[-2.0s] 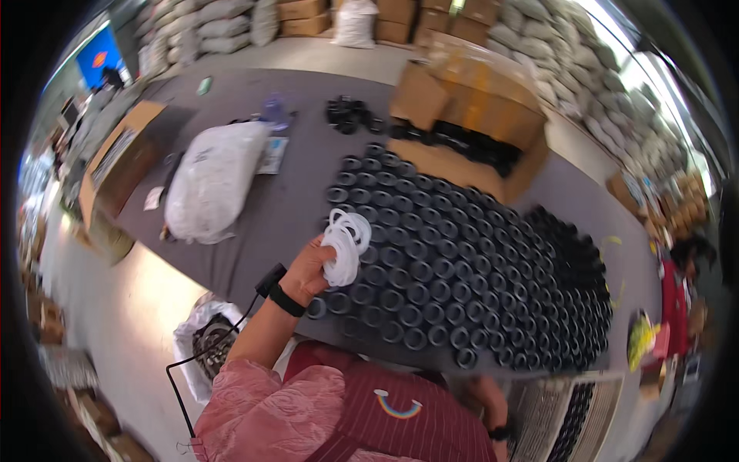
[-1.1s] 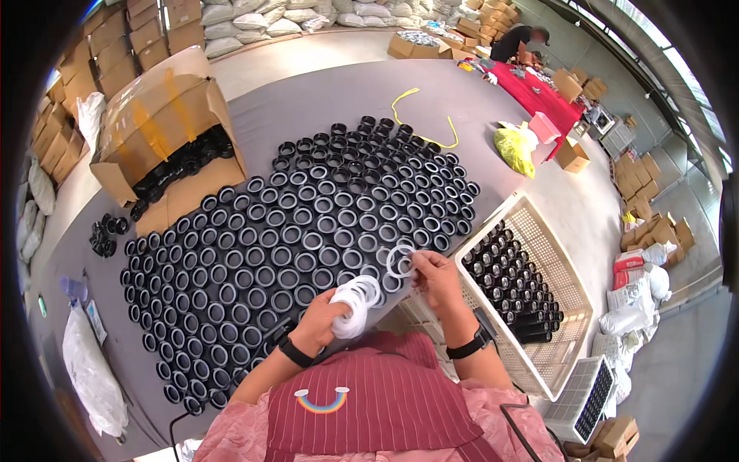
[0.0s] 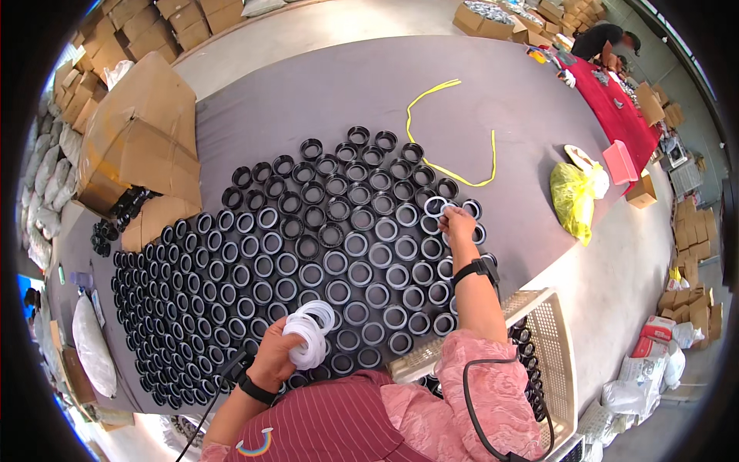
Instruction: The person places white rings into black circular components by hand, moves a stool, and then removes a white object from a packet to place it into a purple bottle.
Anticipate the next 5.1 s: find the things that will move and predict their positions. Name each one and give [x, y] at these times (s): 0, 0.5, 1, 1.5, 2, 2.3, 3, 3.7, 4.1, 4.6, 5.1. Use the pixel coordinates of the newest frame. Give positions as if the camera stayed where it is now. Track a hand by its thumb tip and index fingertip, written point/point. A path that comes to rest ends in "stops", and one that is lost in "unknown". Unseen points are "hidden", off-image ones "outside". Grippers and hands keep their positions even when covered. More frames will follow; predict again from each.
bunch of white rings: [308, 334] [324, 310] [331, 302] [342, 283] [341, 283] [344, 281] [347, 284] [348, 280] [337, 280] [342, 279] [347, 277]
white ring: hidden hidden hidden [355, 260] [368, 256] [358, 273] [364, 271] [365, 273] [426, 212] [447, 186] [446, 187]
left hand: [305, 341]/[307, 319] [321, 315]/[324, 296] [327, 308]/[332, 289] [341, 285]/[342, 270] [341, 280]/[342, 267] [342, 278]/[342, 267] [342, 281]/[346, 271] [348, 277]/[349, 266] [337, 278]/[340, 266] unknown
right hand: [447, 208]/[446, 209] [440, 200]/[439, 202] [431, 197]/[437, 200] [367, 258]/[362, 258] [381, 252]/[376, 256] [370, 266]/[367, 272] [377, 265]/[375, 271] [378, 267]/[375, 272] [436, 215]/[433, 217] [458, 191]/[455, 192] [457, 191]/[462, 194]

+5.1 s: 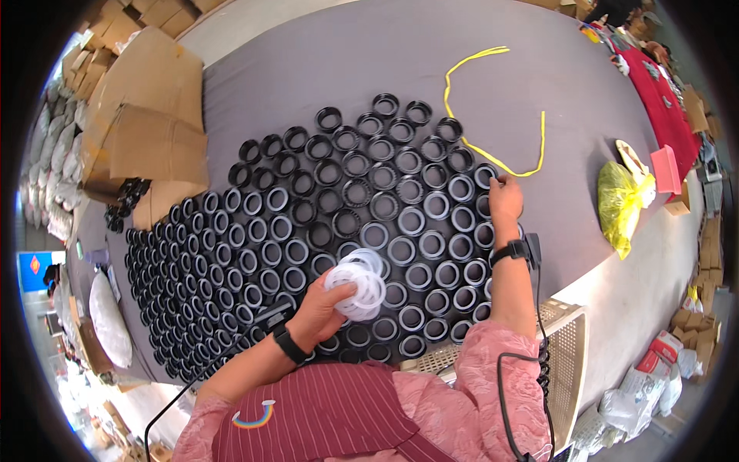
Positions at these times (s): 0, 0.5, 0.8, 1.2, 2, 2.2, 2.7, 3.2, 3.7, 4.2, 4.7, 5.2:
bunch of white rings: [357, 285] [356, 286] [350, 287] [349, 287] [354, 287] [349, 282] [339, 282] [342, 284] [344, 284] [341, 283] [342, 284] [347, 290]
white ring: hidden [354, 273] [393, 222] [458, 155] [409, 145] stops
white ring: hidden hidden hidden hidden [353, 266] [349, 266] [408, 158] [425, 162] [428, 134] [405, 142] stops
left hand: [354, 286]/[358, 269] [357, 287]/[357, 268] [352, 288]/[354, 270] [348, 288]/[350, 270] [354, 289]/[359, 267] [351, 283]/[354, 264] [339, 282]/[343, 265] [343, 283]/[348, 266] [344, 283]/[349, 267] [341, 283]/[344, 266] [340, 284]/[346, 267] [346, 289]/[351, 271]
right hand: [495, 179]/[500, 183] [383, 258]/[384, 255] [419, 220]/[416, 223] [469, 162]/[467, 161] [377, 265]/[373, 260] [379, 259]/[377, 257] [440, 173]/[437, 173] [452, 176]/[451, 177] [446, 149]/[444, 148] [433, 162]/[440, 161] [422, 175]/[431, 182] [450, 171]/[453, 172]

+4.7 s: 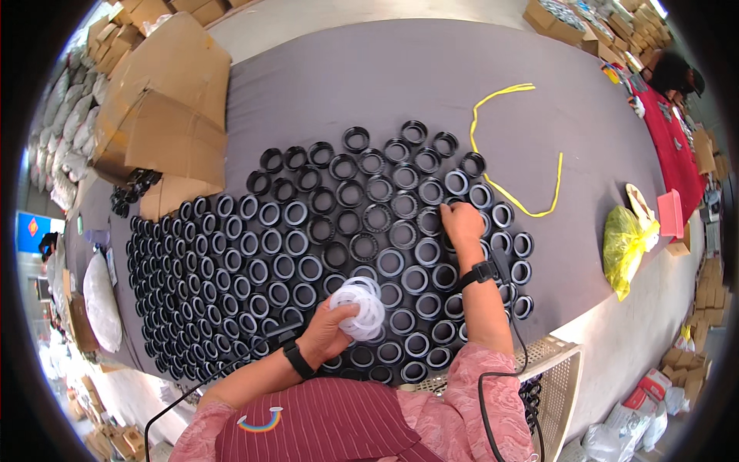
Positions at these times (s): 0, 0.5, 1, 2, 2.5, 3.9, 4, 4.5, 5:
black circular component: [460, 209] [466, 208] [475, 213] [456, 210] stops
white ring: hidden hidden hidden hidden [385, 284] [456, 209] stops
white ring: hidden hidden hidden hidden hidden [380, 292] [382, 289] [477, 179] [471, 164]
right hand: [444, 207]/[451, 215] [472, 206]/[473, 208] [477, 215]/[486, 210] [446, 218]/[448, 214] [401, 279]/[400, 276] [382, 283]/[380, 278] [384, 281]/[383, 276] [487, 183]/[485, 182] [478, 169]/[477, 165]

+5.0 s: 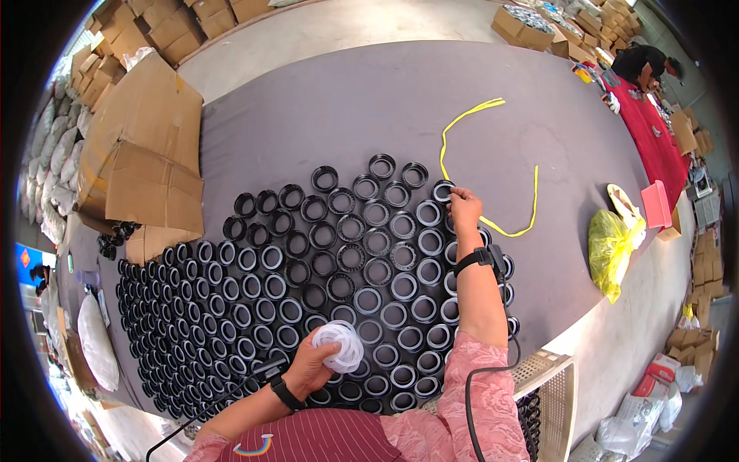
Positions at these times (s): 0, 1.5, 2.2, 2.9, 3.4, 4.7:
bunch of white rings: [338, 346] [320, 327] [313, 298] [313, 290] [307, 297] [307, 304]
white ring: hidden hidden hidden [331, 271] [389, 166] [382, 165]
left hand: [340, 346]/[340, 330] [320, 326]/[323, 305] [313, 296]/[313, 277] [309, 284]/[314, 273] [306, 292]/[306, 280] [306, 299]/[307, 285]
right hand: [453, 195]/[452, 190] [435, 189]/[434, 189] [371, 225]/[377, 231] [345, 267]/[343, 266] [398, 165]/[398, 167] [322, 299]/[326, 288]

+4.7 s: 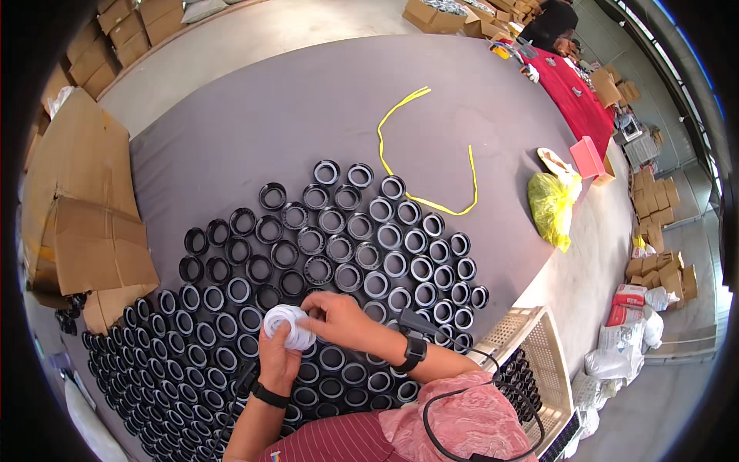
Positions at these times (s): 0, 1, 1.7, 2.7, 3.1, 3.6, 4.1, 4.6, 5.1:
bunch of white rings: [290, 328] [282, 326] [281, 328] [275, 318] [287, 323] [283, 319] [281, 322] [284, 325] [285, 317]
white ring: hidden [352, 227] [316, 194] stops
white ring: hidden hidden hidden hidden [296, 321] [317, 301] [353, 196] [349, 196] [342, 197]
left hand: [288, 322]/[284, 309] [277, 320]/[274, 310] [277, 322]/[273, 313] [273, 313]/[270, 301] [282, 317]/[279, 306] [276, 313]/[275, 303] [273, 317]/[272, 307] [276, 320]/[274, 310] [279, 313]/[276, 303]
right hand: [306, 318]/[306, 306] [365, 226]/[363, 225] [330, 191]/[329, 189] [293, 307]/[293, 297] [313, 307]/[314, 304] [332, 288]/[330, 287] [359, 194]/[360, 194] [360, 198]/[361, 196] [313, 306]/[313, 306]

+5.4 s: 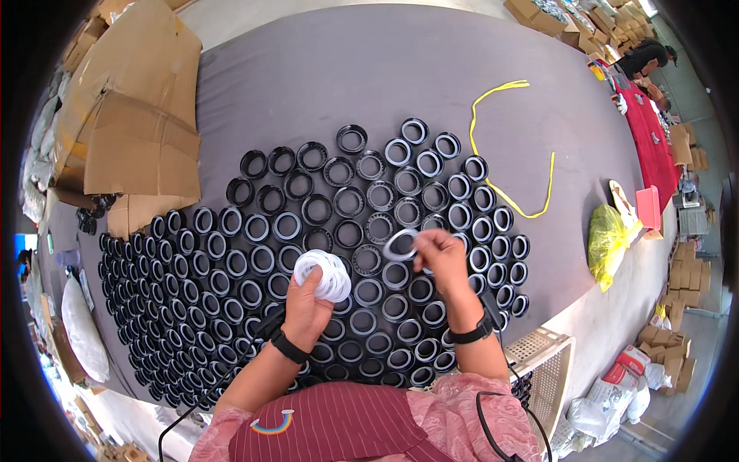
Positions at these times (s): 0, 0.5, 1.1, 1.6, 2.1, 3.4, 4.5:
bunch of white rings: [322, 276] [324, 280] [335, 281] [336, 280] [317, 272] [337, 280] [330, 290]
white ring: [402, 245] [442, 199] [435, 197] stops
white ring: hidden hidden hidden hidden [392, 240] [408, 181] [408, 181]
left hand: [320, 269]/[318, 257] [321, 272]/[319, 260] [332, 276]/[334, 262] [332, 272]/[333, 260] [314, 265]/[312, 253] [335, 273]/[337, 260] [327, 282]/[325, 272]
right hand: [416, 240]/[413, 241] [452, 203]/[451, 203] [441, 204]/[444, 201] [361, 286]/[366, 268] [406, 237]/[404, 239] [361, 260]/[360, 259] [440, 231]/[438, 231]

